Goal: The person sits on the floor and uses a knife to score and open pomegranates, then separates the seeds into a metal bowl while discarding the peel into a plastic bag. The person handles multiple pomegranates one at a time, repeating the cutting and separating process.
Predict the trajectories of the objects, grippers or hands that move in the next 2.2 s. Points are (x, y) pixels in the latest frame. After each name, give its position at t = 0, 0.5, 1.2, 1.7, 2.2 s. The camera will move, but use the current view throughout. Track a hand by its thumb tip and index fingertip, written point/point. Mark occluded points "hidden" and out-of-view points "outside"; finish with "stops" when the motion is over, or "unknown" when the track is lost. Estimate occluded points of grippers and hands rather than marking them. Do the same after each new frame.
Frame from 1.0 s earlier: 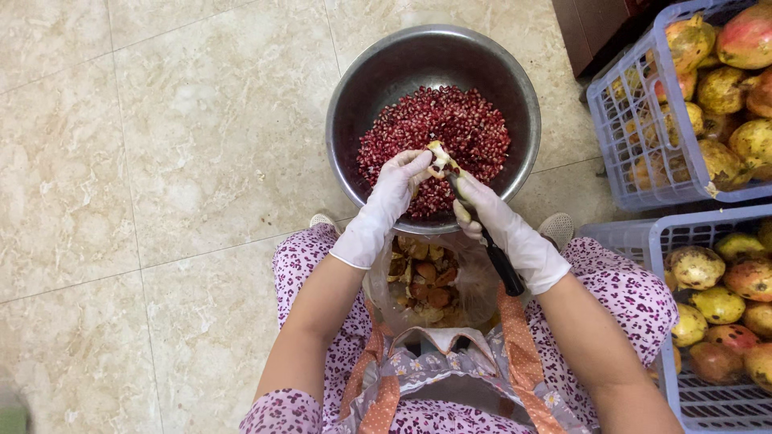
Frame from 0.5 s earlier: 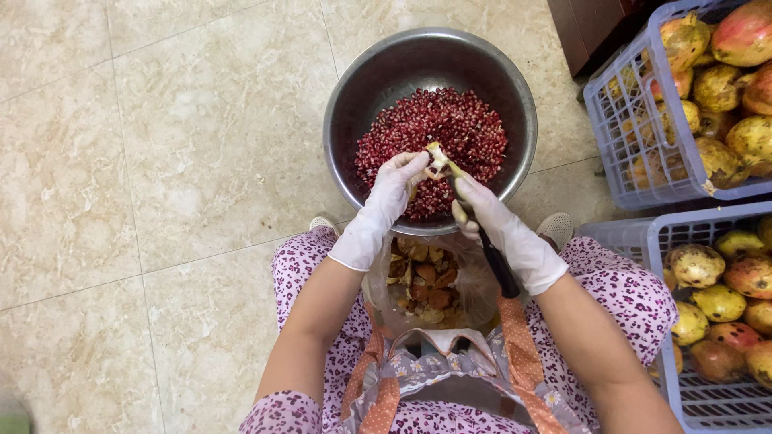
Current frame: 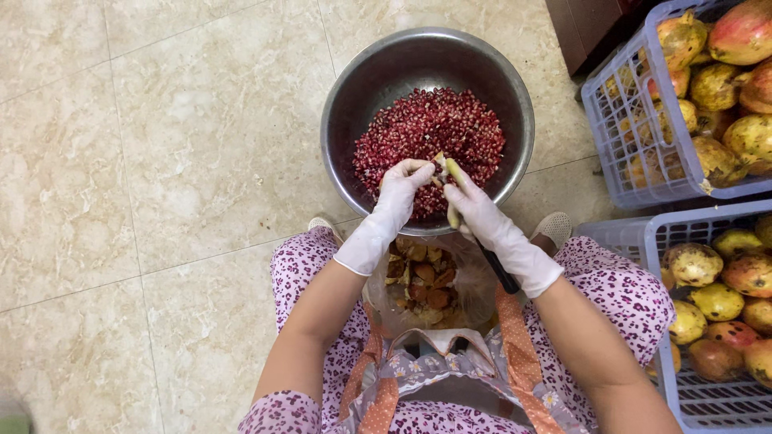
right hand: (449, 187)/(448, 162) (455, 178)/(444, 167) (448, 195)/(445, 163) (468, 174)/(459, 155) (473, 166)/(467, 153)

